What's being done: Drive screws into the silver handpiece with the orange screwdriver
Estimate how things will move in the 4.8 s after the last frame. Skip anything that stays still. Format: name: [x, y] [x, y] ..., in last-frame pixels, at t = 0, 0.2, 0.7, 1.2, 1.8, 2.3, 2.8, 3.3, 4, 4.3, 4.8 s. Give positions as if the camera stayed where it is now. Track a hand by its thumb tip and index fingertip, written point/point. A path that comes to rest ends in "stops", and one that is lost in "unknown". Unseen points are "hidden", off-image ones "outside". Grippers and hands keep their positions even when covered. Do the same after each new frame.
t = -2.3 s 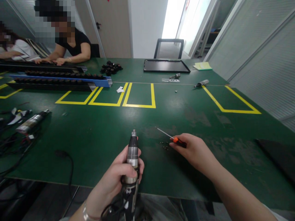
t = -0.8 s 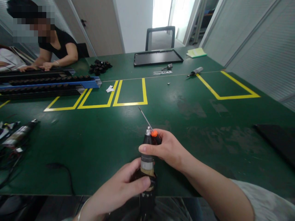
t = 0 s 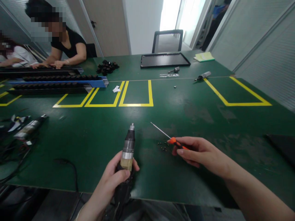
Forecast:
orange and black screwdriver: [173, 141] [174, 149] [166, 158] [165, 157] [165, 158] [165, 157] [167, 159] [168, 156] stops
small screw: [151, 123] [148, 138] [139, 151] stops
left hand: [131, 170]/[136, 161] [131, 176]/[138, 162] [134, 154]/[136, 160] [135, 154]/[137, 161] [136, 155]/[137, 164] [135, 155]/[137, 162] [138, 158]/[136, 164] stops
right hand: [175, 152]/[170, 151] [175, 156]/[170, 156] [168, 157]/[159, 159] [167, 157]/[160, 163] [167, 156]/[160, 163] [167, 155]/[160, 162] [170, 159]/[162, 158] [171, 158]/[164, 152] [170, 158]/[168, 156] [168, 152]/[175, 168] [169, 157]/[167, 158]

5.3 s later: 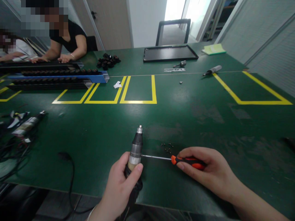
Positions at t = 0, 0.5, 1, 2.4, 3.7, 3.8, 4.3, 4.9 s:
right hand: [177, 161]/[176, 163] [175, 156]/[179, 171] [176, 162]/[174, 164] [176, 159]/[174, 162] [175, 164]/[173, 164] [176, 165]/[174, 163] [174, 158]/[174, 167] [176, 160]/[173, 162]

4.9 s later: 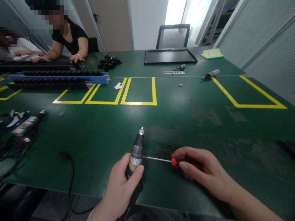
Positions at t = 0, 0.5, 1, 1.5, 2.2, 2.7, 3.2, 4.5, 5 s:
right hand: [176, 161]/[173, 163] [177, 165]/[175, 165] [175, 161]/[178, 170] [174, 157]/[180, 175] [175, 157]/[181, 175] [174, 162]/[176, 171] [175, 163]/[175, 164] [177, 162]/[178, 160] [177, 159]/[173, 159]

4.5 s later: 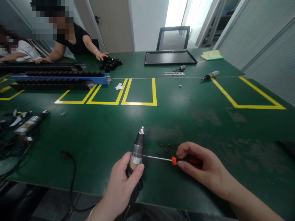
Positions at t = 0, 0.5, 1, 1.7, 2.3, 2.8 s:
right hand: [177, 160]/[177, 158] [176, 157]/[173, 158] [178, 161]/[174, 156] [176, 161]/[174, 153] [176, 160]/[177, 156] [175, 160]/[175, 156]

